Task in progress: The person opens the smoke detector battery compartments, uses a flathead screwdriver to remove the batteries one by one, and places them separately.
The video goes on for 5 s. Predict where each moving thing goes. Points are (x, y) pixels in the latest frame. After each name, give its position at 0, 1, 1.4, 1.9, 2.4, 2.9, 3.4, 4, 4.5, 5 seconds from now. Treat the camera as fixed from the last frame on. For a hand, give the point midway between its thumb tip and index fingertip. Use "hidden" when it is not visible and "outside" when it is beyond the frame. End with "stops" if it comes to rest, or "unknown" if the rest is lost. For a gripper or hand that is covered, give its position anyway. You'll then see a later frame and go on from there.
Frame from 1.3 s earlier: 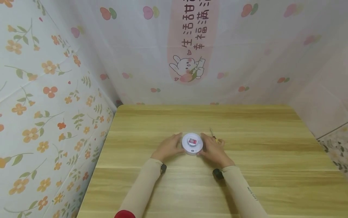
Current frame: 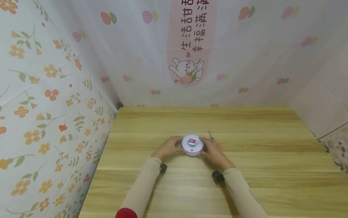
round white smoke detector: (192, 145) (192, 141) (191, 143) (191, 149) (190, 152) stops
left hand: (188, 145) (186, 139) (185, 140) (185, 144) (184, 148) (185, 148) (185, 147) (188, 154) stops

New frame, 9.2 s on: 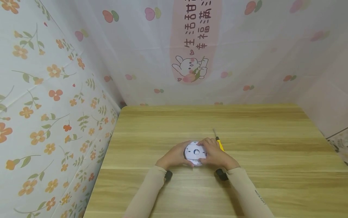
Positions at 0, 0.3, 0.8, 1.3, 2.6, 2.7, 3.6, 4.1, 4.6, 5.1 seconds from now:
white battery cover plate: (196, 152) (200, 150) (210, 146) (225, 142) (235, 147) stops
right hand: (201, 153) (204, 152) (215, 148) (230, 144) (240, 149) (240, 150) (236, 143) (224, 143) (220, 143) (221, 143)

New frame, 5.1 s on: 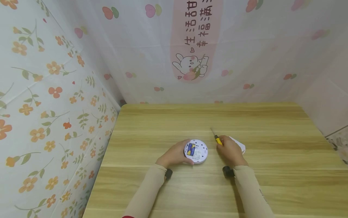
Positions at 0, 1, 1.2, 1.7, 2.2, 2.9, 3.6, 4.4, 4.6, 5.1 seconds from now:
yellow-handled screwdriver: (219, 140) (221, 137) (220, 136) (219, 138) (214, 146) (210, 155) (210, 155) (207, 155) stops
right hand: (221, 141) (226, 138) (224, 137) (219, 138) (215, 147) (210, 156) (210, 157) stops

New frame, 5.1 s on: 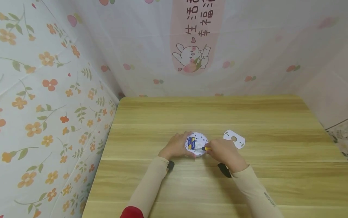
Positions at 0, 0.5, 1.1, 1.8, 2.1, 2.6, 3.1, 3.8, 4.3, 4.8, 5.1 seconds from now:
yellow-handled screwdriver: (206, 149) (205, 152) (205, 155) (205, 150) (204, 151) (203, 155) (205, 152) (201, 153) (203, 157) (204, 157) (210, 152)

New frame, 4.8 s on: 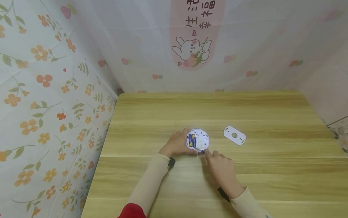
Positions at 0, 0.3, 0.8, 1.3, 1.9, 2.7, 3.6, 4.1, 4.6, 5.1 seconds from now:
yellow-handled screwdriver: (204, 153) (211, 149) (210, 144) (211, 140) (210, 136) (209, 137) (209, 137) (219, 146) (218, 147) (214, 146)
right hand: (209, 154) (212, 150) (211, 144) (212, 139) (211, 136) (208, 137) (209, 137) (217, 148) stops

